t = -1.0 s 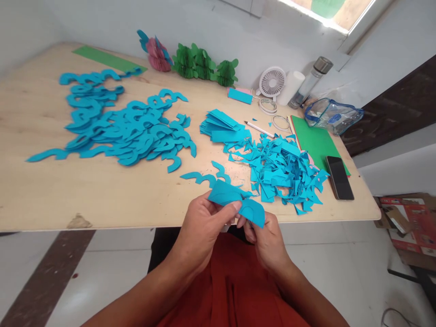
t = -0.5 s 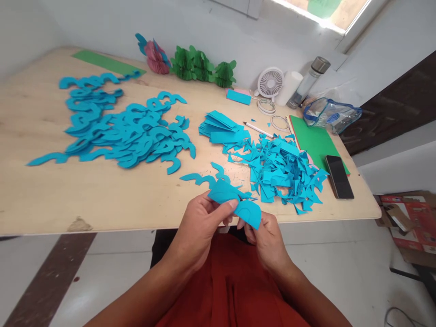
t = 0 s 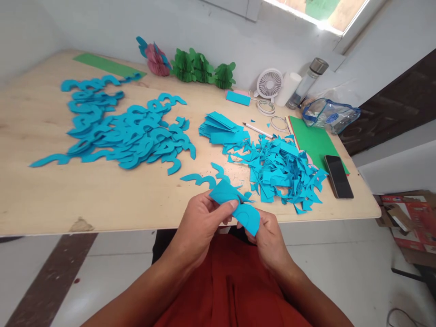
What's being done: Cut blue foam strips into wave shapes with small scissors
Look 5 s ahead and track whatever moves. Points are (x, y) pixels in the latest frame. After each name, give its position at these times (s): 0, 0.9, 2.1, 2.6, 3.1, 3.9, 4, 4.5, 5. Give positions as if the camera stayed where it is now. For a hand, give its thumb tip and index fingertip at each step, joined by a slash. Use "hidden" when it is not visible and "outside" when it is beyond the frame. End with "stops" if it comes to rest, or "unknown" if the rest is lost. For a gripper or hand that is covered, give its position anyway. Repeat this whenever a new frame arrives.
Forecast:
blue foam strip with traced wave outline: (236, 205) (236, 208) (235, 212) (236, 214) (235, 213) (233, 214) (232, 214) (232, 212) (240, 213)
left hand: (239, 202)/(229, 212) (242, 198)/(240, 201) (240, 199)/(237, 203) (242, 201)/(238, 206) (238, 199)/(227, 205) (239, 198)/(227, 204) (240, 198)/(227, 204) (239, 194)/(230, 203) (240, 196)/(233, 208)
right hand: (241, 212)/(236, 232) (248, 207)/(252, 234) (249, 209)/(253, 237) (249, 207)/(254, 234) (250, 208)/(251, 238) (249, 207)/(244, 236) (249, 206)/(242, 234) (249, 206)/(241, 229) (250, 204)/(248, 228)

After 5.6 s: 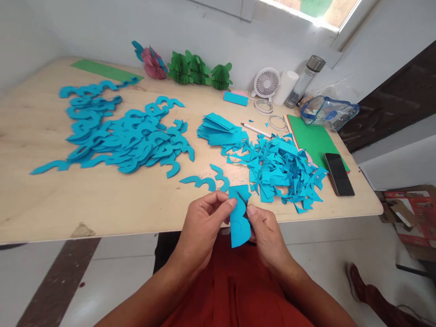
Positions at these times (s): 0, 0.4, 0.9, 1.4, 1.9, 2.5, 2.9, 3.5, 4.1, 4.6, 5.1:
blue foam strip with traced wave outline: (239, 216) (237, 217) (239, 218) (240, 216) (240, 216) (237, 222) (234, 224) (231, 227) (232, 228) (229, 225) (230, 189)
small scissors with black blades: (245, 204) (245, 206) (245, 203) (245, 202) (246, 202) (245, 207) (244, 207) (244, 208) (244, 207) (242, 203) (252, 190)
left hand: (239, 200)/(233, 211) (237, 198)/(232, 207) (238, 197)/(231, 208) (238, 198)/(232, 208) (237, 199)/(233, 210) (237, 200)/(231, 211) (238, 197)/(232, 209) (241, 198)/(234, 211) (243, 199)/(235, 210) (241, 196)/(233, 207) (228, 169)/(223, 175)
right hand: (248, 205)/(253, 230) (247, 206)/(244, 230) (248, 204)/(251, 232) (248, 203)/(244, 231) (248, 204)/(253, 230) (248, 205)/(250, 233) (248, 206)/(240, 234) (249, 207)/(239, 236) (250, 204)/(245, 234) (246, 201)/(240, 228) (248, 196)/(242, 204)

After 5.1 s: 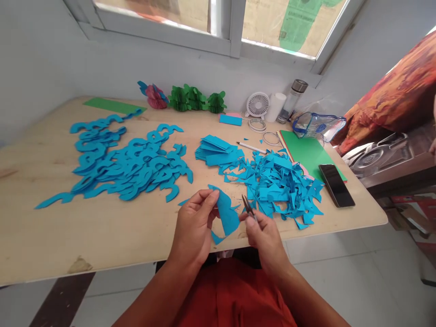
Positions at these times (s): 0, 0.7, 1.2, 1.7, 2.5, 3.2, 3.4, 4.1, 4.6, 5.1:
blue foam strip with traced wave outline: (225, 212) (225, 213) (226, 213) (217, 204) (225, 223) (213, 229) (213, 230) (212, 231) (211, 228) (209, 225)
small scissors with black blades: (249, 209) (250, 202) (249, 200) (281, 202) (259, 205) (236, 241) (234, 244) (232, 241) (231, 239) (229, 236)
left hand: (223, 192)/(219, 197) (235, 214)/(231, 218) (235, 220)/(233, 224) (228, 207)/(220, 218) (218, 229)/(214, 234) (219, 234)/(208, 235) (220, 235)/(207, 236) (221, 234)/(208, 237) (220, 232)/(207, 236) (218, 229)/(205, 232)
right hand: (245, 216)/(240, 225) (238, 212)/(241, 219) (237, 210)/(240, 216) (271, 204)/(267, 200) (243, 215)/(247, 220) (240, 245)/(229, 260) (238, 246)/(227, 264) (238, 246)/(229, 265) (235, 244)/(227, 261) (233, 240)/(224, 256)

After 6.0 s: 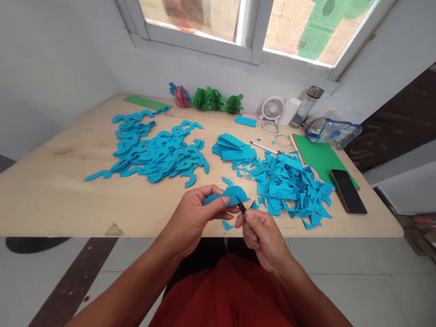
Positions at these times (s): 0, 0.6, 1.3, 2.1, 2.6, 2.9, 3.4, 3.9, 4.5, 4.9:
blue foam strip with traced wave outline: (228, 196) (231, 193) (245, 198) (246, 195) (246, 196) (245, 197) (245, 200) (242, 203) (240, 205) (236, 201)
small scissors with black blades: (243, 209) (245, 208) (267, 192) (252, 211) (252, 211) (252, 212) (251, 215) (251, 214) (249, 214) (263, 200)
left hand: (235, 198)/(226, 204) (237, 194)/(228, 199) (247, 205)/(242, 211) (247, 202)/(242, 204) (247, 202)/(242, 206) (247, 204)/(242, 208) (248, 207)/(243, 212) (246, 206)/(243, 212) (242, 207)/(242, 215) (239, 205)/(234, 213)
right hand: (247, 210)/(240, 229) (250, 210)/(243, 230) (255, 197)/(258, 207) (258, 211)/(248, 230) (258, 214)/(247, 230) (257, 215)/(247, 233) (256, 216)/(248, 235) (255, 216)/(249, 235) (255, 214)/(249, 236) (262, 205)/(249, 216)

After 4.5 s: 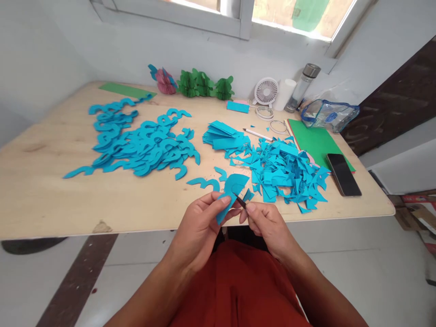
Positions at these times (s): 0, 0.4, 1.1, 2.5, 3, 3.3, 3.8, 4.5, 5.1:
blue foam strip with traced wave outline: (231, 193) (226, 190) (225, 204) (228, 186) (252, 216) (264, 234) (268, 247) (266, 215) (259, 191)
small scissors with black blades: (242, 203) (256, 188) (248, 179) (246, 199) (270, 225) (280, 237) (284, 245) (275, 217) (269, 199)
left hand: (233, 196)/(233, 204) (230, 194)/(225, 202) (228, 191)/(221, 196) (229, 180)/(220, 184) (255, 207)/(240, 210) (269, 222)/(253, 225) (275, 237)/(255, 237) (271, 204)/(258, 209) (261, 184)/(254, 190)
right hand: (247, 202)/(242, 224) (255, 193)/(243, 204) (233, 188)/(240, 200) (252, 198)/(238, 220) (279, 223)/(256, 244) (292, 242)/(264, 259) (297, 250)/(269, 271) (279, 221)/(266, 234) (272, 197)/(265, 217)

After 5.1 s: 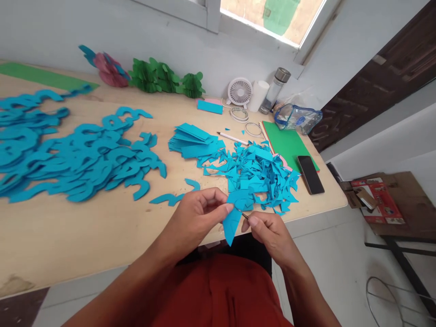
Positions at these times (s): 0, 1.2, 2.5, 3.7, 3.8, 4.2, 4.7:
left hand: (236, 207)/(229, 214) (233, 201)/(226, 210) (231, 205)/(222, 212) (225, 206)/(219, 212) (224, 206)/(218, 212) (221, 206)/(216, 212) (220, 206)/(215, 214)
right hand: (249, 217)/(242, 235) (248, 212)/(243, 231) (245, 213)/(243, 235) (240, 213)/(245, 238) (239, 213)/(246, 238) (237, 213)/(247, 236) (235, 211)/(243, 235)

